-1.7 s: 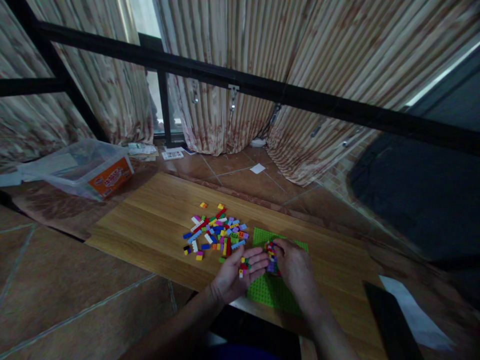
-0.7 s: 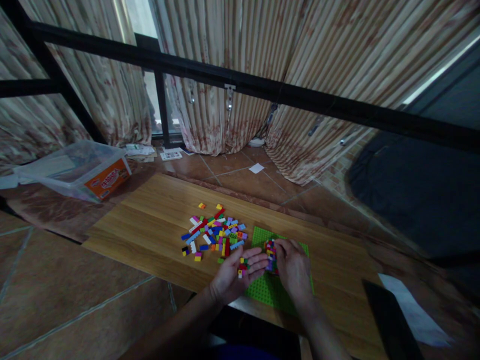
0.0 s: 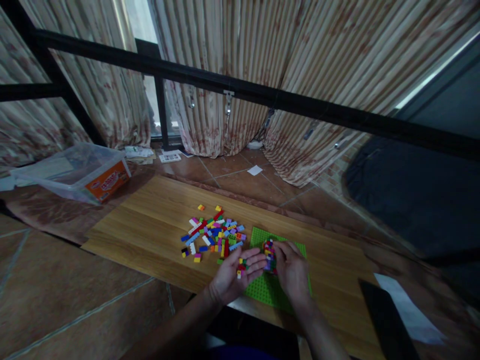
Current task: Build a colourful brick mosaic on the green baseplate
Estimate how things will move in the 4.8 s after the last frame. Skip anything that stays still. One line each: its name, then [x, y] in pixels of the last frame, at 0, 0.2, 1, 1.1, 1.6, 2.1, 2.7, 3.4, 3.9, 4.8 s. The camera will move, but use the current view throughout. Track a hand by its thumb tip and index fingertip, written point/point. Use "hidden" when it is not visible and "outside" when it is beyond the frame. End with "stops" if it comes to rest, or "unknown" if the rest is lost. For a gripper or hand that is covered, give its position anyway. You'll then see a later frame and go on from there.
right hand: [279, 246]/[271, 246] [269, 260]/[261, 255] [245, 259]/[239, 262] [255, 258]/[247, 259] [285, 249]/[278, 245] [279, 243]/[270, 241] [279, 244]/[271, 241] [284, 242]/[277, 238] [276, 237]/[272, 238] [249, 266]/[243, 264]

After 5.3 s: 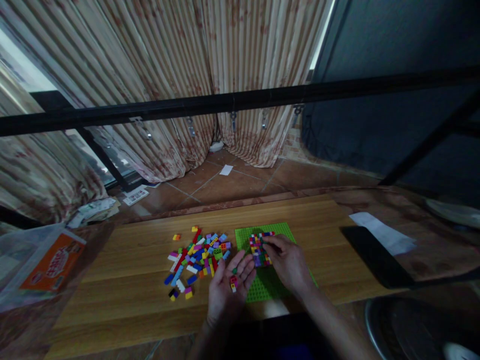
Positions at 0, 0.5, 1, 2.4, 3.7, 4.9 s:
right hand: [267, 244]/[260, 240] [262, 238]/[253, 236] [264, 235]/[258, 231] [237, 284]/[227, 281] [271, 237]/[262, 237] [262, 236]/[262, 226]

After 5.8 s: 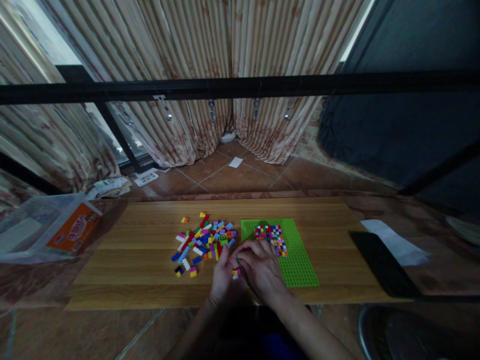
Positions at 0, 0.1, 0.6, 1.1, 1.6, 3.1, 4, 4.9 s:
right hand: [240, 260]/[236, 260] [240, 259]/[236, 260] [281, 234]/[275, 232] [276, 229]/[270, 225] [280, 222]/[277, 219] [240, 270]/[232, 264] [276, 230]/[268, 229] [273, 226]/[270, 222]

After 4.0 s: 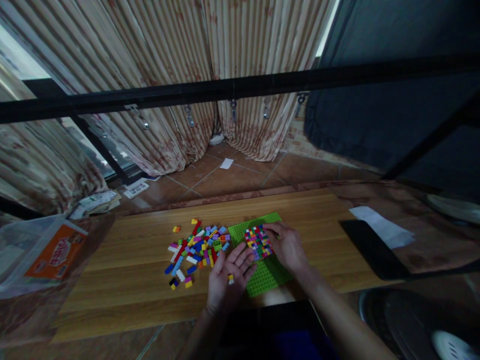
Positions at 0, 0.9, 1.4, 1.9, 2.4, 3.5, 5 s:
right hand: [268, 229]/[261, 229] [265, 225]/[262, 221] [266, 225]/[262, 220] [261, 256]/[263, 220] [233, 281]/[222, 275] [278, 228]/[272, 226] [268, 222]/[267, 222]

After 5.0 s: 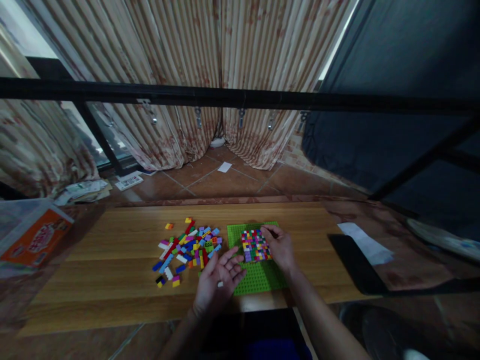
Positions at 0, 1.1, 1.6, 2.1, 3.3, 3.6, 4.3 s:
left hand: [218, 252]/[236, 249] [217, 251]/[236, 249] [219, 252]/[236, 248] [221, 253]/[237, 249] [223, 252]/[237, 248] [226, 251]/[237, 248] [252, 227]/[252, 224]
right hand: [262, 227]/[260, 228] [219, 285]/[216, 289] [270, 238]/[265, 237] [266, 232]/[264, 231] [263, 228]/[260, 230] [265, 226]/[260, 223] [261, 225]/[255, 221]

